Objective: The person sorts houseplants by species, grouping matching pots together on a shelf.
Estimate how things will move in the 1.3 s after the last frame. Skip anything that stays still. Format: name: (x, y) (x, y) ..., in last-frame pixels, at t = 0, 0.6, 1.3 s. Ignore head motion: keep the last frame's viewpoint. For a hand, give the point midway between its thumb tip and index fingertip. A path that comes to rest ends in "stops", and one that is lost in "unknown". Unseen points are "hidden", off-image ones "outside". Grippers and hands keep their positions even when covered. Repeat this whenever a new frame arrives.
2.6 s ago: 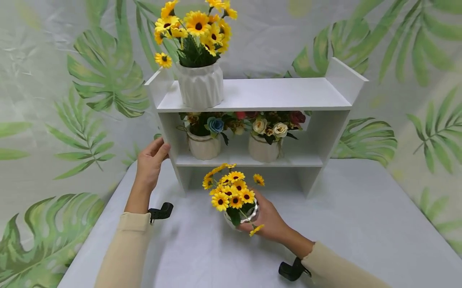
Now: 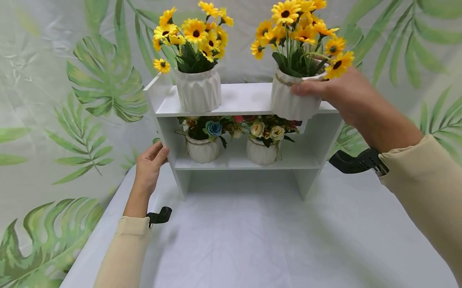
white pot of yellow sunflowers: (297, 69) (273, 65) (269, 67)
right hand: (297, 78) (273, 73) (278, 66)

